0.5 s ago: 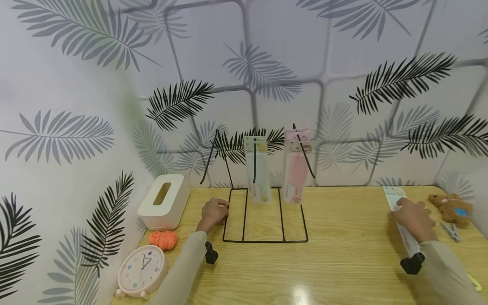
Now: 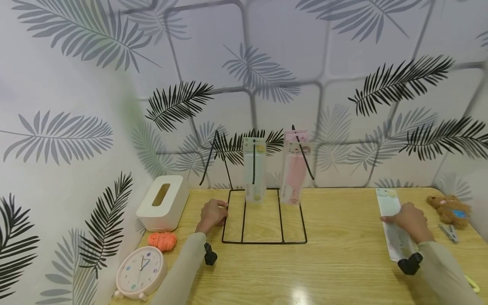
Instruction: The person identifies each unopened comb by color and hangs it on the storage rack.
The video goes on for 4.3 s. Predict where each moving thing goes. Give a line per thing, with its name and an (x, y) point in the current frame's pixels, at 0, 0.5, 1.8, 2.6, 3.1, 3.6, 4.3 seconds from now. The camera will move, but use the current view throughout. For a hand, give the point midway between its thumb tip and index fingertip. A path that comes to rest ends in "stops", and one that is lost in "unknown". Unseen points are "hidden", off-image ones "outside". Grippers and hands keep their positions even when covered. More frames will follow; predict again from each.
packaged light blue-green comb: (394, 225) (387, 213) (335, 197) (277, 225) (259, 224) (257, 214) hidden
right hand: (381, 211) (379, 195) (334, 193) (282, 219) (266, 217) (263, 207) unknown

